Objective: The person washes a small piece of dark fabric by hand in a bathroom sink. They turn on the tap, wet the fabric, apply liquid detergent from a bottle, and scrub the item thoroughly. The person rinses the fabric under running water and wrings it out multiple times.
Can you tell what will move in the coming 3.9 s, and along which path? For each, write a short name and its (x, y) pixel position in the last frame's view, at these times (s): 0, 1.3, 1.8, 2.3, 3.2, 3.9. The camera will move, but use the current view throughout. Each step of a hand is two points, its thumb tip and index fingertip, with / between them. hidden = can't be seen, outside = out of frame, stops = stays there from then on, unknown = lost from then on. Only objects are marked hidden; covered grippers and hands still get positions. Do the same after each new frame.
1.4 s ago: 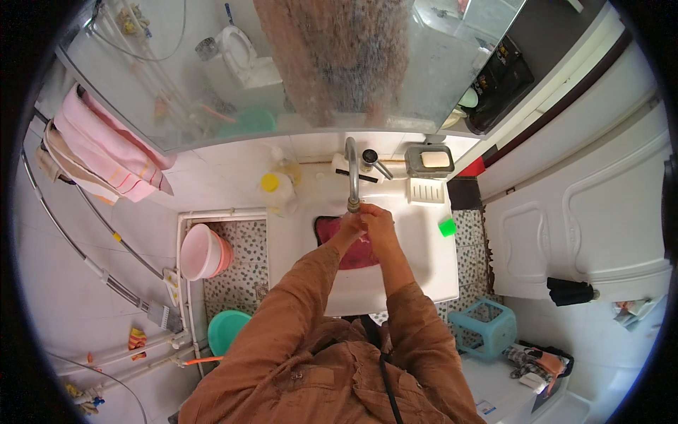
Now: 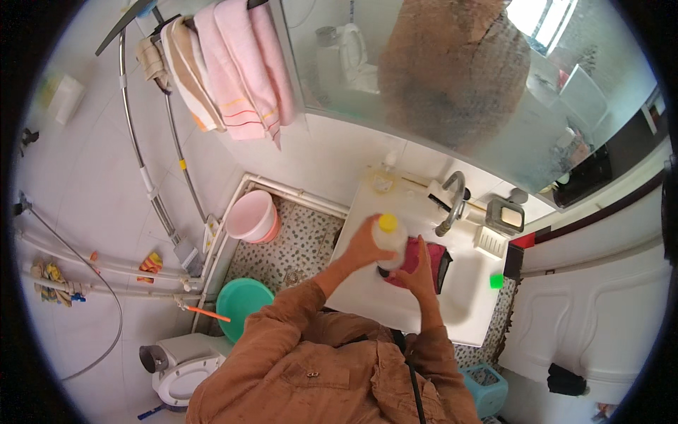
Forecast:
translucent detergent bottle: (389, 242) (429, 290) (431, 292) (455, 290) (453, 282) (451, 297)
yellow bottle cap: (388, 223) (420, 277) (413, 269) (392, 262) (381, 255) (386, 258)
left hand: (393, 252)/(379, 214) (430, 288)/(409, 274) (415, 275)/(416, 263) (399, 268)/(390, 263) (386, 261)/(380, 254) (392, 264)/(384, 256)
right hand: (393, 275)/(423, 237) (419, 309)/(445, 279) (429, 314)/(452, 284) (450, 313)/(474, 284) (447, 305)/(471, 277) (447, 320)/(469, 294)

